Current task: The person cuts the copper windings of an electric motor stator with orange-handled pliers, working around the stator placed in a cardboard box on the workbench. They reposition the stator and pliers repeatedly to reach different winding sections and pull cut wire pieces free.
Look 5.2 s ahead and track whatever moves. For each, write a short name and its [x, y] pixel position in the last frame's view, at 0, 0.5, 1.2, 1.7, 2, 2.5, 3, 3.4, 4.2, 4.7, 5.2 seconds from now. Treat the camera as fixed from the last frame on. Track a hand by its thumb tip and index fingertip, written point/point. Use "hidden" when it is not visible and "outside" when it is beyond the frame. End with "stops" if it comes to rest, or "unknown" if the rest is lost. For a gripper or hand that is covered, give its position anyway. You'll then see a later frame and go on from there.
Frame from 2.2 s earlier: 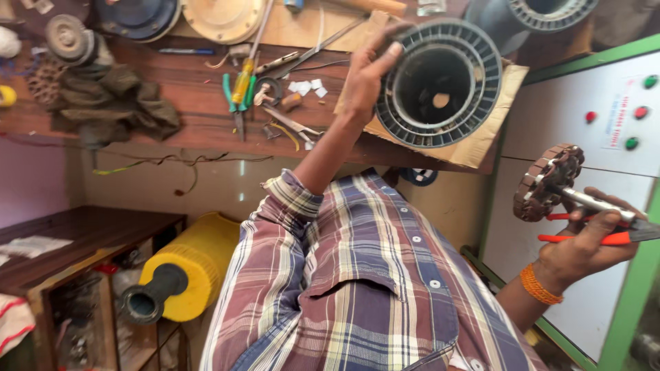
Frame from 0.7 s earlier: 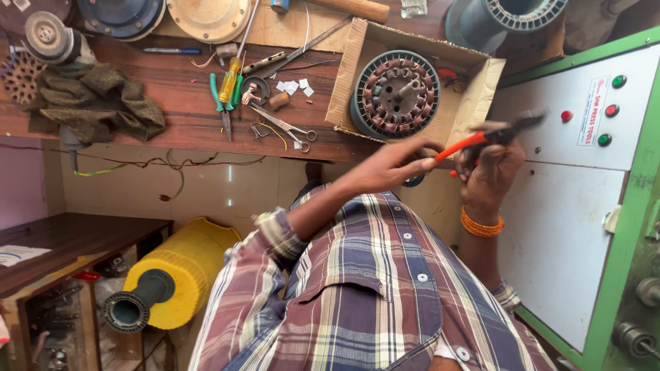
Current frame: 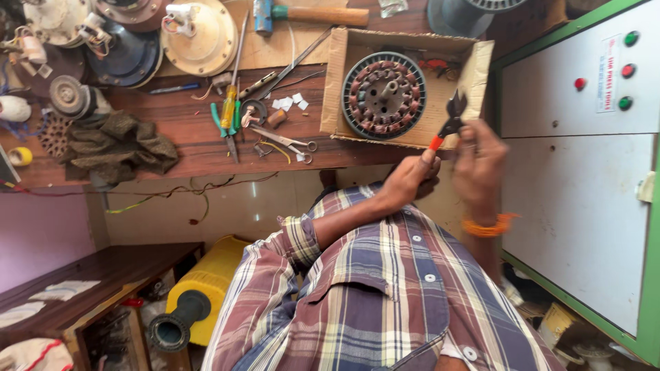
orange-handled cutting pliers: [444, 131] [419, 151] [392, 148] [381, 155] [390, 149] [390, 146] [391, 150] [397, 149] [398, 144] [408, 137] [439, 142]
shallow cardboard box: [410, 93] [410, 93] [410, 93] [410, 93] [410, 93] [410, 93] [410, 93] [410, 93] [412, 79] stops
left hand: [427, 152]/[423, 176] [395, 124]/[384, 100] [412, 93]/[410, 63] [415, 102]/[423, 49] [411, 90]/[427, 64] [411, 89]/[421, 63] [355, 163]/[339, 164] [391, 188]/[381, 196] [327, 82]/[324, 71] [320, 81]/[318, 74] [419, 141]/[440, 143]
right hand: [468, 125]/[459, 137] [448, 161]/[441, 152] [417, 157]/[405, 157] [402, 157]/[402, 160] [410, 159]/[417, 145] [409, 156]/[412, 133] [410, 175]/[410, 145] [402, 156]/[377, 165] [386, 158]/[386, 165] [404, 144]/[409, 140] [455, 136]/[447, 125]

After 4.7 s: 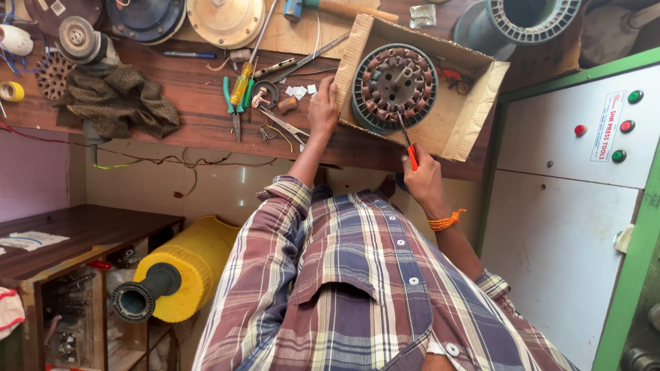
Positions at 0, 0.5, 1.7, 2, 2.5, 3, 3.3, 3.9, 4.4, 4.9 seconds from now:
orange-handled cutting pliers: [409, 147] [440, 157] [400, 148] [395, 146] [385, 144] [383, 149] [394, 147] stops
left hand: [334, 76]/[334, 69] [420, 152]/[440, 158] [401, 121]/[390, 74] [415, 88]/[411, 48] [416, 84]/[427, 58] [410, 92]/[429, 36] [407, 92]/[443, 44] [383, 87]/[372, 65] [378, 189]/[367, 193] [489, 286]/[524, 273]
right hand: [404, 153]/[409, 151] [456, 153]/[450, 142] [421, 157]/[415, 153] [414, 154]/[408, 152] [406, 150]/[400, 156] [394, 152]/[401, 142] [402, 157]/[411, 144] [403, 157]/[403, 139] [394, 152]/[368, 154] [381, 154]/[385, 160]

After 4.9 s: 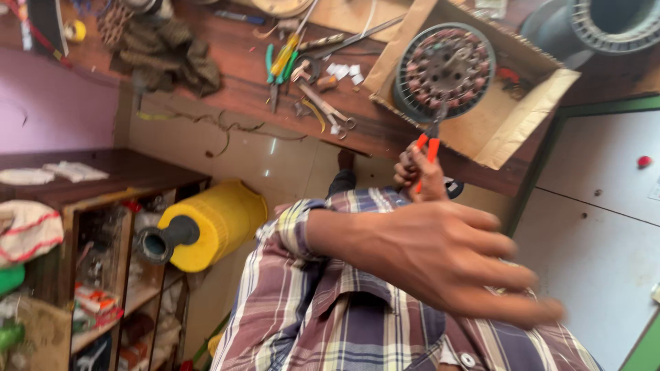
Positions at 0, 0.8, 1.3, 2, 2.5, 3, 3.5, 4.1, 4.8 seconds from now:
orange-handled cutting pliers: [430, 141] [460, 168] [466, 152] [439, 139] [424, 138] [427, 131] [431, 132] [431, 133] [432, 140]
copper-wound motor stator: [447, 70] [447, 70] [447, 70] [447, 74] [439, 82] [442, 69] [443, 71] [449, 68] [449, 68]
left hand: [499, 306]/[541, 301] [432, 171]/[439, 156] [447, 152]/[466, 160] [440, 92]/[443, 40] [469, 77]/[481, 53] [468, 61]/[491, 20] [471, 70]/[482, 52] [396, 175]/[382, 169] [426, 148]/[427, 133]
right hand: [413, 149]/[416, 156] [446, 167]/[434, 163] [476, 160]/[471, 149] [460, 154]/[453, 146] [446, 147]/[441, 150] [443, 139]/[451, 132] [446, 150]/[456, 135] [436, 150]/[431, 137] [423, 142]/[415, 154]

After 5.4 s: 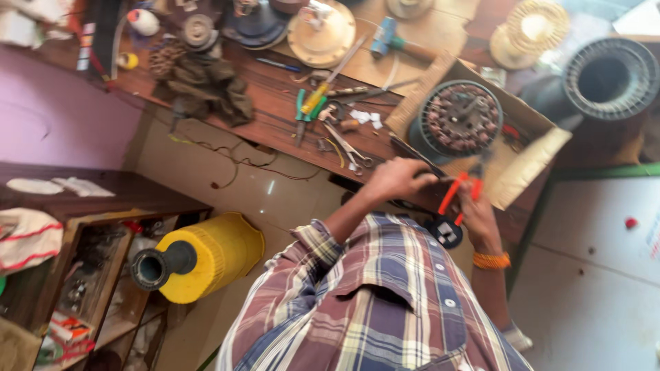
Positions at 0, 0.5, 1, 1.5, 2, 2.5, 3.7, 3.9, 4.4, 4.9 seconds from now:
orange-handled cutting pliers: [469, 183] [494, 175] [460, 175] [449, 172] [435, 177] [446, 174] [450, 172] [449, 171] [454, 176] [467, 183]
left hand: [436, 180]/[431, 172] [459, 177]/[483, 186] [438, 173]/[434, 183] [473, 123]/[475, 86] [471, 120]/[479, 97] [479, 115]/[484, 98] [427, 209]/[409, 217] [429, 205]/[408, 209] [434, 186]/[432, 177] [439, 187]/[438, 187]
right hand: [462, 181]/[448, 186] [500, 174]/[499, 166] [477, 192]/[474, 183] [468, 188]/[467, 181] [449, 181]/[446, 185] [460, 188]/[474, 179] [461, 180]/[427, 180] [455, 176]/[426, 177] [443, 180]/[436, 191] [456, 182]/[442, 186]

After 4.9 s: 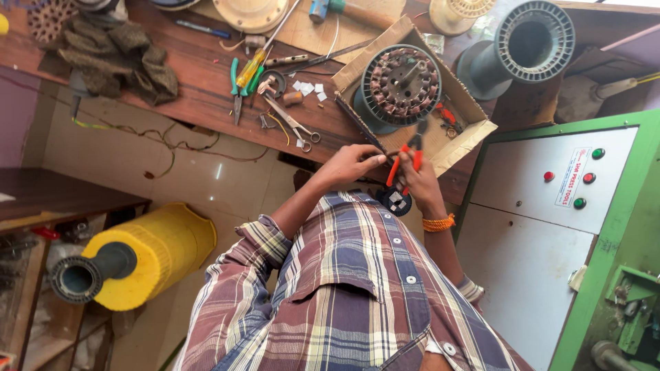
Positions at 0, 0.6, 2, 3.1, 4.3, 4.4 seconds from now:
orange-handled cutting pliers: [411, 153] [414, 141] [378, 139] [389, 144] [389, 135] [386, 137]
left hand: [386, 159]/[384, 158] [396, 151]/[390, 168] [417, 79]/[441, 41] [429, 88]/[451, 46] [361, 137]/[348, 142] [352, 86]/[343, 87]
right hand: [401, 153]/[389, 157] [425, 153]/[423, 143] [389, 150]/[395, 142] [403, 156]/[403, 136] [395, 145]/[366, 140] [386, 150]/[364, 142]

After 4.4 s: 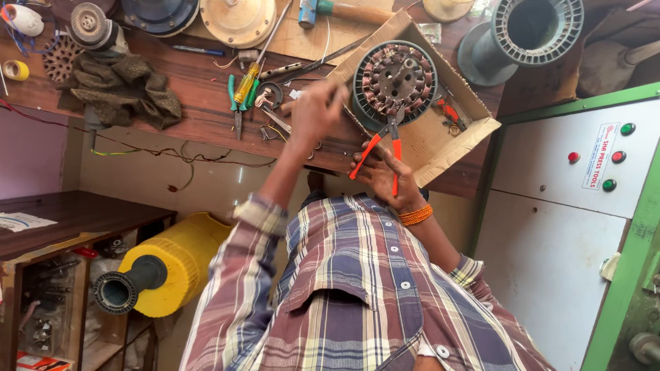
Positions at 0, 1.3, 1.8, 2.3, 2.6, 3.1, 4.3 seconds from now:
orange-handled cutting pliers: [388, 137] [429, 144] [438, 149] [456, 157] [443, 153] [421, 137] [386, 150]
left hand: [346, 90]/[339, 92] [385, 96]/[362, 70] [382, 92]/[370, 61] [367, 93]/[351, 63] [412, 170]/[421, 162] [399, 157]/[389, 179] [413, 80]/[419, 67]
right hand: [389, 151]/[365, 144] [416, 146]/[426, 139] [426, 150]/[438, 147] [447, 156]/[438, 149] [453, 163]/[442, 157] [430, 156]/[435, 137] [407, 166]/[406, 152]

